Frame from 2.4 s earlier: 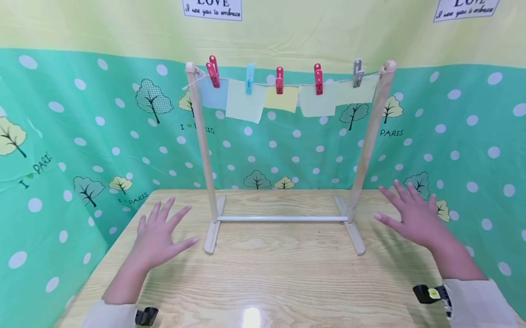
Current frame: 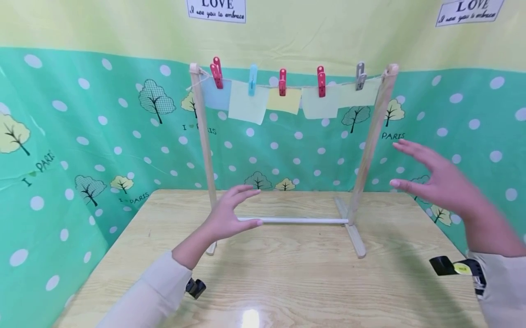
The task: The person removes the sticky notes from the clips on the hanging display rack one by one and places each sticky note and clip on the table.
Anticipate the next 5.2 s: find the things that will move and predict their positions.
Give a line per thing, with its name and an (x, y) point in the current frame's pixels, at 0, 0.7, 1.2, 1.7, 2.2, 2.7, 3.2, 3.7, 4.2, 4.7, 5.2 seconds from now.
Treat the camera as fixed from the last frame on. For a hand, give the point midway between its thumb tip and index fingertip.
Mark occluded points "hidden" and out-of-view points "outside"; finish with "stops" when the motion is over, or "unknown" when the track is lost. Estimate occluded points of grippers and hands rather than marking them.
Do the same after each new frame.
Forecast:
pale green sticky note: (359, 95) (359, 95) (359, 95) (359, 95) (359, 95) (359, 95) (359, 95) (359, 95) (357, 103) (357, 107) (356, 116)
gray clothespin: (361, 77) (361, 77) (361, 77) (361, 77) (361, 77) (361, 77) (361, 77) (360, 77) (359, 80) (364, 78) (374, 66)
left hand: (258, 207) (277, 199) (293, 186) (310, 177) (326, 166) (336, 151) (346, 132) (347, 119) (344, 115) (342, 121) (341, 129)
right hand: (393, 165) (402, 140) (405, 121) (407, 98) (395, 86) (381, 71) (362, 69) (360, 64) (359, 69) (366, 64) (381, 49)

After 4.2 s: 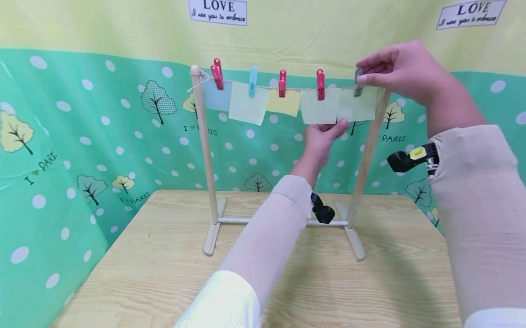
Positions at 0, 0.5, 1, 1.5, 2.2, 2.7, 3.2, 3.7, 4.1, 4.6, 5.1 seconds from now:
pale green sticky note: (357, 105) (356, 109) (356, 118) (351, 132) (341, 138) (340, 145) (334, 155) (327, 162) (316, 167) (302, 174) (285, 178)
gray clothespin: (358, 82) (364, 80) (374, 68) (375, 82) (373, 99) (374, 114) (370, 126) (363, 139) (362, 149) (360, 161) (362, 173)
left hand: (344, 117) (342, 122) (341, 131) (336, 143) (326, 149) (324, 156) (319, 164) (311, 172) (300, 177) (287, 183) (270, 189)
right hand: (359, 72) (366, 67) (381, 51) (382, 68) (380, 93) (382, 107) (380, 122) (378, 140) (377, 151) (375, 164) (376, 176)

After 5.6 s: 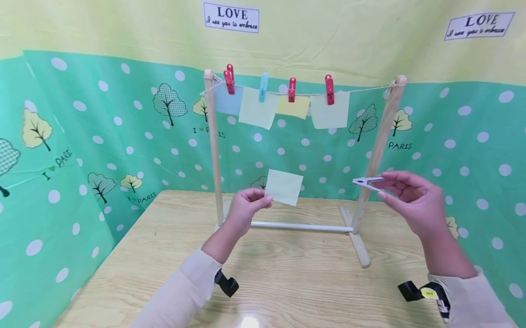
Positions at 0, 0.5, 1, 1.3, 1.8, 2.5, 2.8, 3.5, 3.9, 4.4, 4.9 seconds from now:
pale green sticky note: (284, 187) (269, 191) (249, 195) (238, 196) (222, 198) (202, 203) (193, 203) (189, 208) (187, 209) (186, 214) (191, 216)
gray clothespin: (367, 183) (367, 188) (366, 194) (366, 197) (377, 201) (382, 209) (385, 212) (389, 221) (392, 224) (385, 228) (383, 231)
left hand: (268, 198) (253, 203) (234, 208) (223, 209) (206, 211) (185, 215) (176, 214) (172, 217) (169, 219) (168, 223) (173, 223)
right hand: (383, 186) (379, 193) (377, 200) (379, 202) (388, 207) (393, 213) (394, 217) (397, 226) (398, 230) (392, 233) (389, 235)

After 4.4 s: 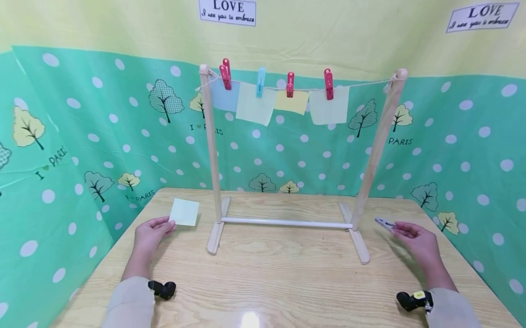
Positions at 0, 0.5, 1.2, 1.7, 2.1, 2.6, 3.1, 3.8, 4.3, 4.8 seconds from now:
pale green sticky note: (184, 212) (189, 215) (194, 214) (200, 215) stops
gray clothespin: (385, 225) (383, 228) (376, 229) stops
left hand: (166, 221) (171, 222) (177, 221) (181, 221) (180, 223) (181, 222) (184, 217) (197, 216) (215, 212) (228, 206)
right hand: (392, 230) (389, 232) (383, 233) (382, 234) (382, 235) (389, 230) (395, 226) (389, 218) (388, 208) (386, 196)

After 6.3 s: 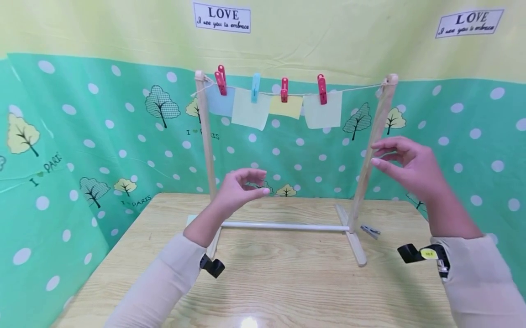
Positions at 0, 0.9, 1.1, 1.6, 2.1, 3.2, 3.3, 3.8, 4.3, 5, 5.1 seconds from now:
pale green sticky note: (323, 110) (323, 110) (323, 110) (323, 110) (323, 110) (323, 110) (320, 114) (318, 114) (318, 119) (315, 125) (314, 126)
red clothespin: (322, 89) (322, 89) (322, 89) (322, 89) (322, 89) (322, 89) (322, 91) (325, 94) (330, 91) (346, 84) (347, 85)
left hand: (265, 184) (285, 165) (290, 160) (300, 151) (307, 135) (310, 125) (309, 125) (304, 126) (304, 131) (300, 137) (299, 136)
right hand: (374, 155) (367, 122) (365, 114) (354, 96) (341, 84) (321, 80) (321, 79) (322, 88) (331, 84) (349, 74) (352, 75)

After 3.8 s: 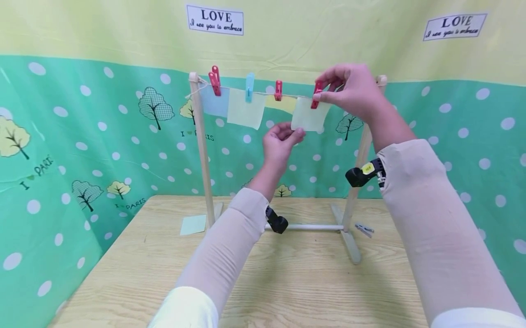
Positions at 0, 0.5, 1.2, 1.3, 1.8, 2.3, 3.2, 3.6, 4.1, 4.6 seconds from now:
pale green sticky note: (311, 115) (311, 120) (308, 125) (307, 126) (301, 130) (298, 135) (288, 153) (282, 161) (278, 172) (275, 187)
red clothespin: (317, 95) (323, 92) (337, 85) (339, 86) (337, 99) (336, 113) (339, 140) (343, 149) (342, 160) (339, 170)
left hand: (298, 126) (298, 132) (294, 137) (293, 137) (288, 140) (285, 146) (274, 162) (267, 171) (262, 182) (259, 195)
right hand: (314, 89) (323, 85) (341, 76) (343, 76) (340, 93) (339, 110) (342, 139) (347, 148) (346, 160) (343, 174)

